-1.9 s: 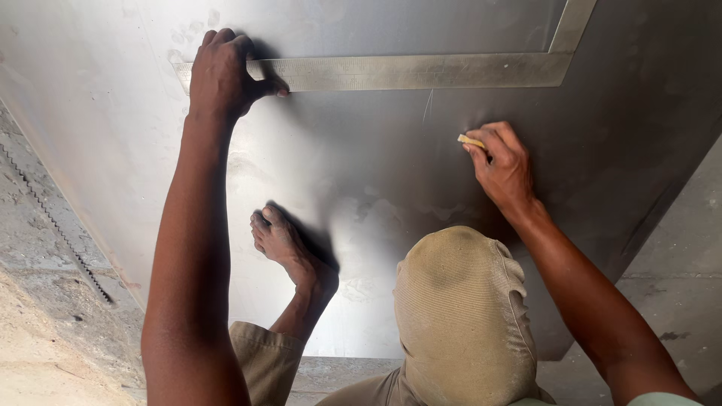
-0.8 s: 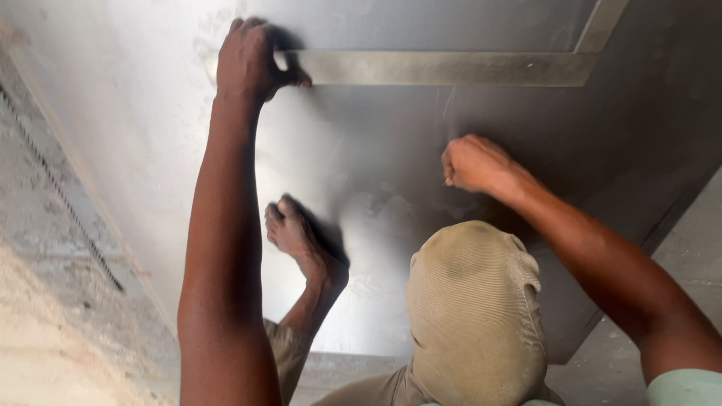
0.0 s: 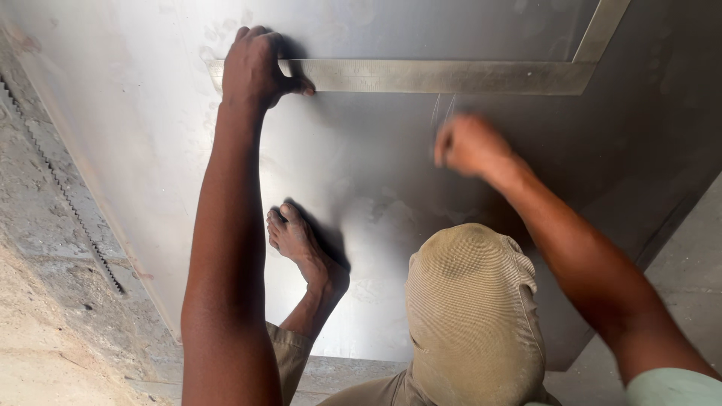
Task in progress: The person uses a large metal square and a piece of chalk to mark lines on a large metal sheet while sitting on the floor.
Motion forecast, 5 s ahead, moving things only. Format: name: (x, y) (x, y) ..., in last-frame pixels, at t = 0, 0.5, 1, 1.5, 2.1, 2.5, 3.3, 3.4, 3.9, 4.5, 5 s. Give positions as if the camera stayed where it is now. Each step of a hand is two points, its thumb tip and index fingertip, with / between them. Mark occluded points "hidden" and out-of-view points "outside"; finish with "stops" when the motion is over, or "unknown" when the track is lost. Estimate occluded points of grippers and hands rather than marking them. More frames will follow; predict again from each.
small yellowish chalk piece: (445, 98) (438, 96) (438, 97) (438, 98) (423, 107) (417, 95) (422, 98) (419, 98) (404, 163) (408, 97) (414, 111)
right hand: (446, 143)/(438, 149) (430, 98)/(433, 91) (439, 161)/(435, 165) (430, 99)/(433, 94) (419, 118)/(419, 113) (411, 98)/(412, 92) (415, 100)/(417, 93) (413, 100)/(414, 94) (409, 161)/(407, 162) (402, 98)/(404, 94) (408, 120)/(410, 115)

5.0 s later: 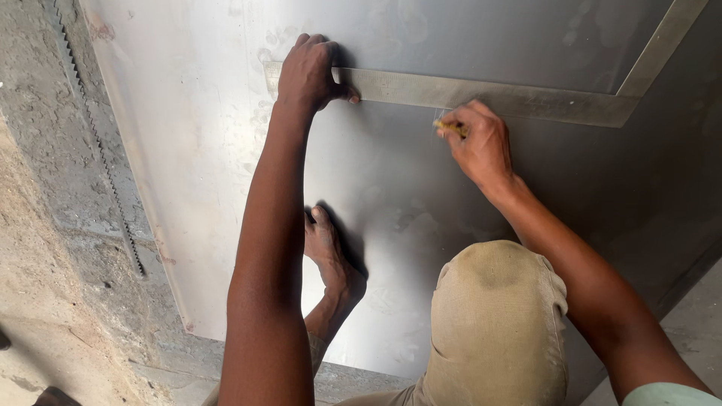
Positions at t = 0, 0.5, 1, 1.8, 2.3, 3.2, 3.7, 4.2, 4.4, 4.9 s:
small yellowish chalk piece: (449, 126) (444, 115) (433, 178) (438, 141) (442, 113) (436, 111) stops
right hand: (442, 134)/(445, 129) (443, 118)/(446, 114) (440, 172)/(436, 173) (443, 149)/(434, 152) (437, 114)/(439, 110) (429, 114)/(433, 108) (434, 161)/(430, 163) (436, 111)/(434, 109) (440, 158)/(437, 160) (429, 114)/(429, 111)

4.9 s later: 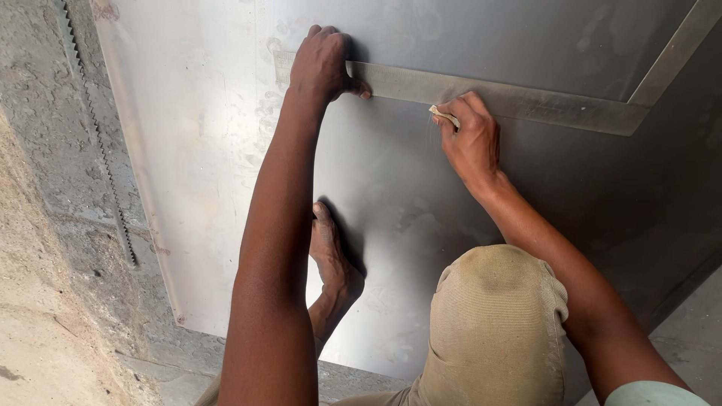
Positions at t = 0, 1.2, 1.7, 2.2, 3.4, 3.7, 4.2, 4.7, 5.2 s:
small yellowish chalk piece: (443, 114) (432, 109) (438, 123) (432, 112) (437, 124) (418, 110) (419, 111) (421, 112) (413, 109)
right hand: (438, 115)/(438, 111) (433, 112)/(433, 114) (431, 127)/(434, 121) (434, 114)/(435, 115) (431, 129)/(433, 120) (413, 115)/(417, 109) (427, 137)/(418, 144) (414, 114)/(418, 108) (417, 158)/(413, 155)

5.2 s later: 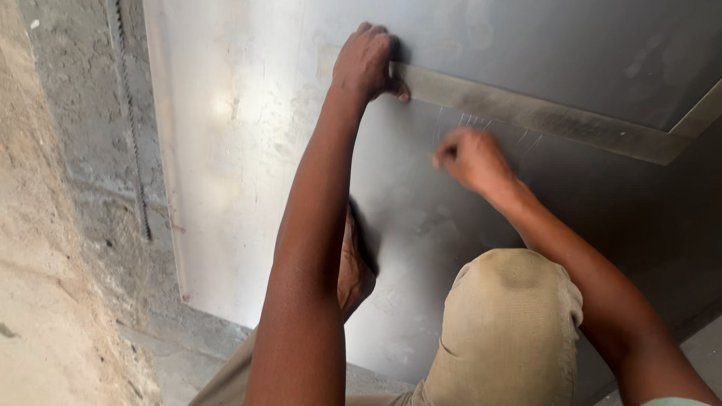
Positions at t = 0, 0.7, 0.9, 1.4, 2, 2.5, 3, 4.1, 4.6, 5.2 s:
L-shaped steel square: (503, 105) (504, 106) (504, 106) (508, 106) (506, 108) (510, 105) (510, 107) (538, 93) (438, 141) (429, 110)
small yellowish chalk piece: (446, 114) (436, 109) (433, 108) (446, 115) (439, 112) (433, 110) (420, 182) (396, 198) (617, 85) (480, 156)
left hand: (401, 97)/(392, 52) (402, 99)/(393, 58) (402, 99)/(393, 56) (406, 99)/(397, 57) (407, 100)/(397, 58) (407, 99)/(397, 56) (407, 99)/(398, 55) (401, 79)/(392, 33) (290, 112)/(278, 58) (261, 78)/(255, 44)
right hand: (442, 163)/(438, 160) (436, 113)/(439, 112) (435, 112)/(440, 113) (439, 118)/(443, 110) (426, 153)/(424, 155) (427, 112)/(432, 104) (426, 178)/(425, 179) (406, 198)/(406, 189) (636, 89)/(639, 92) (479, 157)/(482, 161)

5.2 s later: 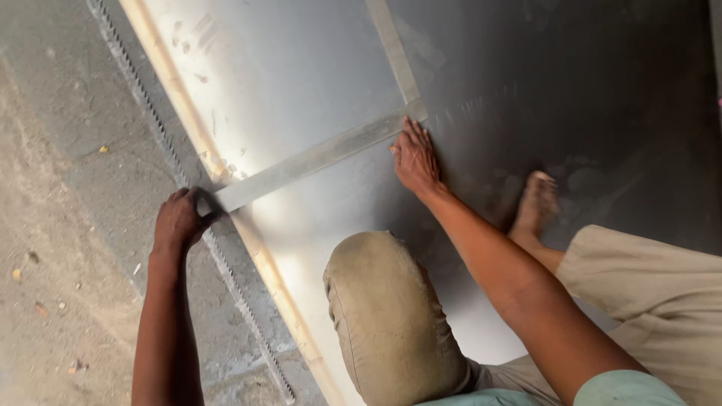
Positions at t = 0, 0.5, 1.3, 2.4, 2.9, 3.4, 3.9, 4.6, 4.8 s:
L-shaped steel square: (333, 150) (338, 157) (342, 157) (346, 140) (365, 124) (347, 120) (338, 121) (339, 118) (335, 130)
small yellowish chalk piece: (394, 147) (446, 135) (447, 137) (413, 149) (430, 153) (284, 178) (264, 171) (369, 129) (399, 131)
left hand: (222, 218)/(206, 203) (226, 209)/(213, 199) (231, 205)/(215, 193) (231, 197)/(218, 186) (252, 190)/(234, 182) (250, 180)/(235, 166) (257, 176)/(233, 155) (251, 179)/(231, 161) (229, 185)/(214, 169)
right hand: (395, 147)/(398, 148) (443, 138)/(443, 132) (449, 137)/(446, 134) (416, 148)/(417, 151) (434, 159)/(431, 152) (287, 183)/(280, 175) (266, 175)/(262, 169) (367, 127)/(368, 127) (400, 128)/(412, 100)

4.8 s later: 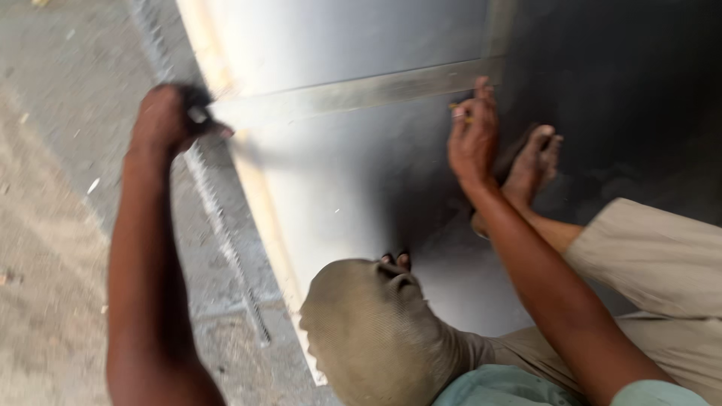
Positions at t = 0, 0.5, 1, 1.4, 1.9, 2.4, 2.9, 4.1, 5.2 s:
L-shaped steel square: (378, 90) (398, 94) (389, 93) (408, 75) (423, 61) (417, 67) (412, 66) (403, 60) (409, 55)
small yellowish chalk piece: (457, 109) (468, 117) (462, 113) (375, 131) (321, 129) (304, 119) hidden (291, 116) (296, 112)
left hand: (226, 131)/(208, 107) (231, 134)/(223, 108) (228, 133)/(218, 116) (240, 130)/(228, 106) (264, 123)/(248, 101) (266, 123)/(250, 99) (262, 121)/(245, 97) stops
right hand: (460, 106)/(485, 75) (473, 120)/(473, 122) (468, 115)/(469, 117) (378, 135)/(380, 133) (324, 133)/(320, 128) (306, 122)/(302, 117) (337, 167)/(334, 171) (290, 118)/(290, 116) (298, 116)/(294, 110)

